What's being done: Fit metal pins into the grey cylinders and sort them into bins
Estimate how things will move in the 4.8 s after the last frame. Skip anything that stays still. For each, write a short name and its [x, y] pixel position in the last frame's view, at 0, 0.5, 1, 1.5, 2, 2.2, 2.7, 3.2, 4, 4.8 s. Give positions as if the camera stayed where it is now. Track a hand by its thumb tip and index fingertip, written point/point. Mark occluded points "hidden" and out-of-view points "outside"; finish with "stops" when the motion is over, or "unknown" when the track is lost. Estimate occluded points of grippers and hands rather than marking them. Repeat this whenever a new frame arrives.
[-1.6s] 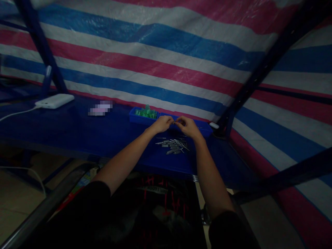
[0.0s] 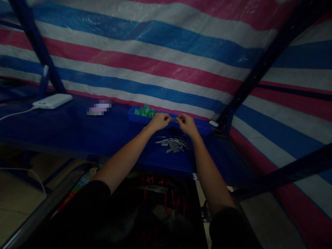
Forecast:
thin metal pin: [174, 119] [183, 112] hidden hidden hidden hidden hidden hidden hidden hidden
thin metal pin: hidden hidden hidden hidden hidden hidden [175, 121] [187, 114] hidden hidden
thin metal pin: hidden hidden hidden hidden hidden hidden hidden hidden [168, 119] [177, 115]
left hand: [171, 119]/[170, 122] [170, 118]/[168, 123] [174, 136]/[176, 138] [171, 135]/[171, 134] [174, 134]/[173, 129] [172, 133]/[171, 131] [171, 122]/[174, 121] [176, 125]/[177, 125] [168, 120]/[169, 124] [166, 121]/[167, 123]
right hand: [177, 119]/[177, 120] [184, 115]/[184, 117] unknown

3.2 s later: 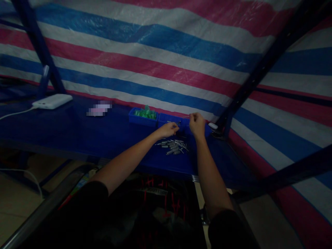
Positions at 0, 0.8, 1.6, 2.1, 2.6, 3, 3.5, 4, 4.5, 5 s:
thin metal pin: hidden [169, 120] [177, 117] hidden hidden hidden hidden hidden hidden hidden
thin metal pin: hidden hidden hidden [166, 132] [171, 120] [201, 116] hidden hidden hidden hidden
left hand: [177, 127]/[178, 127] [169, 122]/[169, 125] [166, 122]/[167, 124] [162, 131]/[164, 133] [167, 124]/[166, 126] [164, 138]/[163, 138] [166, 123]/[164, 129] [165, 130]/[165, 130] [165, 132]/[165, 133] [164, 124]/[163, 130]
right hand: [187, 116]/[187, 119] [170, 121]/[169, 121] [180, 117]/[179, 119] [178, 118]/[179, 119] [175, 118]/[175, 123] [205, 116]/[204, 117] [170, 122]/[169, 118] [167, 122]/[166, 123] [168, 123]/[167, 124] [165, 128]/[165, 125]

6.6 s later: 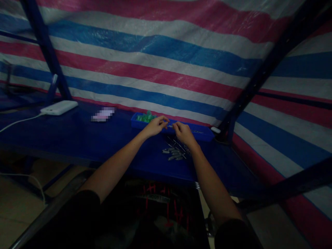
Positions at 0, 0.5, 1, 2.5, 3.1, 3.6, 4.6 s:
thin metal pin: [171, 125] [199, 123] hidden hidden hidden hidden hidden
thin metal pin: hidden [170, 139] [170, 127] [192, 119] hidden hidden hidden
thin metal pin: hidden hidden hidden hidden [164, 144] [171, 125] [170, 126]
left hand: [167, 124]/[169, 123] [166, 138]/[166, 138] [168, 124]/[167, 131] [170, 146]/[167, 144] [160, 144]/[162, 145] [169, 123]/[169, 128] [167, 125]/[169, 122]
right hand: [174, 124]/[173, 129] [197, 122]/[200, 122] [172, 129]/[171, 128] [194, 120]/[194, 121] [172, 126]/[172, 125] [172, 126]/[172, 128] [171, 128]/[171, 129]

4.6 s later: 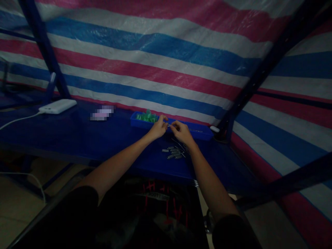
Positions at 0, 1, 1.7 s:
thin metal pin: [169, 125] [171, 126] [199, 121]
left hand: [166, 124]/[168, 120] [170, 126]/[169, 132] [173, 138]/[172, 138]
right hand: [171, 127]/[170, 128] [173, 126]/[173, 129] [200, 119]/[203, 122]

